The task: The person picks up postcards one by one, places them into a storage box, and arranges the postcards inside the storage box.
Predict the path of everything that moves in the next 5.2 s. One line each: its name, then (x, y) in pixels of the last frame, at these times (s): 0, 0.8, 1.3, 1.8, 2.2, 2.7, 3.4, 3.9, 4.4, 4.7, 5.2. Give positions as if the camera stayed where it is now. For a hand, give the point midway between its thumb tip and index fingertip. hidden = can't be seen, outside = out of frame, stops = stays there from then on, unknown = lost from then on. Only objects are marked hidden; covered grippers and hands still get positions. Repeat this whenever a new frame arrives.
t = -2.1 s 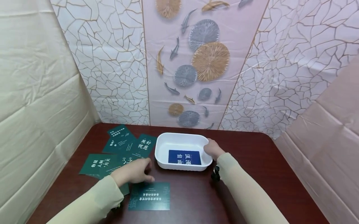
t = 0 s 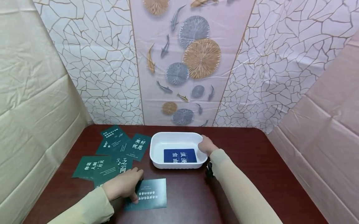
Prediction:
green postcard with two lines of small white text: (146, 194) (148, 193) (150, 191) (151, 190) (151, 185) (155, 165) (166, 140) (176, 146) (178, 148) (179, 149) (180, 152)
left hand: (145, 189) (147, 182) (148, 180) (149, 179) (148, 175) (152, 157) (163, 136) (174, 140) (172, 143) (173, 144) (173, 147)

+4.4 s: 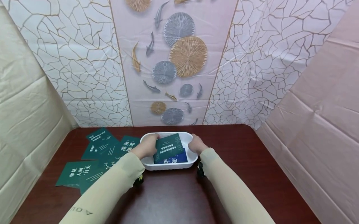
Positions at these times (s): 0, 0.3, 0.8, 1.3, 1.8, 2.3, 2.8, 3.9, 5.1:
green postcard with two lines of small white text: (169, 148) (170, 149) (170, 152) (171, 153) (171, 155) stops
left hand: (162, 144) (163, 144) (163, 148) (164, 149) (165, 151) (165, 153) (166, 153) (130, 138) (125, 153)

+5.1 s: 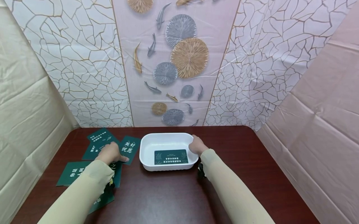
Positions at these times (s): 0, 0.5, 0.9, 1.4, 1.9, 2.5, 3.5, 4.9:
green postcard reading 美好祝愿: (128, 150) (128, 150) (128, 150) (128, 149) (128, 149) (129, 147) (126, 134) (164, 144)
left hand: (125, 153) (127, 157) (126, 156) (124, 152) (124, 150) (125, 144) (118, 130) (159, 135)

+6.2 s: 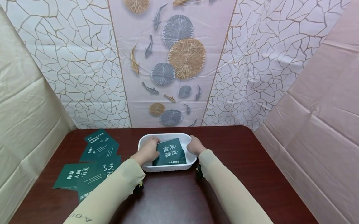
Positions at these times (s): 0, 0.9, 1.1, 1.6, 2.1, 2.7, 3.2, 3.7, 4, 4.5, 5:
green postcard reading 美好祝愿: (169, 151) (170, 155) stops
green postcard with three lines of white text: (89, 185) (89, 185) (89, 185) (89, 185) (89, 185) (89, 185) (89, 185) (89, 185) (89, 185) (89, 185) (93, 192)
left hand: (163, 146) (166, 152) (166, 152) (166, 153) (165, 153) (165, 152) (164, 153) (165, 150) (155, 143) (122, 158) (102, 174)

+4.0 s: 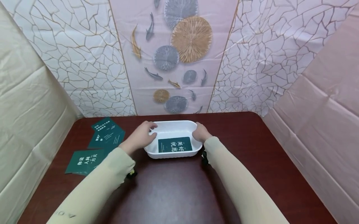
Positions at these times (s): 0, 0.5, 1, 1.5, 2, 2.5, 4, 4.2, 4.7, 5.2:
green postcard with three lines of white text: (98, 173) (98, 173) (101, 178) (101, 177) (109, 174) (108, 174) (118, 154) (122, 149) (135, 140) (145, 136)
green postcard reading 心之所向: (109, 153) (109, 153) (109, 153) (109, 153) (117, 155) (115, 156) (108, 165) stops
left hand: (161, 130) (128, 145) (110, 160) (110, 158) (117, 160) (118, 160) (117, 139) (119, 135) (128, 129) (139, 124)

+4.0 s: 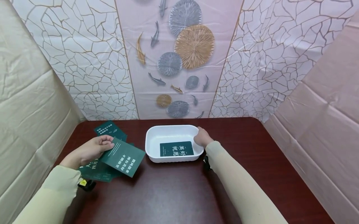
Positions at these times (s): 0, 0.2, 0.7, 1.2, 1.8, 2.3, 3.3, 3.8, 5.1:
green postcard with three lines of white text: (122, 157) (126, 152) (139, 143) (148, 140) (163, 138) (172, 138) (176, 145) (177, 147) (177, 149)
left hand: (119, 142) (121, 138) (131, 133) (141, 128) (155, 129) (165, 130) (170, 138) (170, 142) (172, 146)

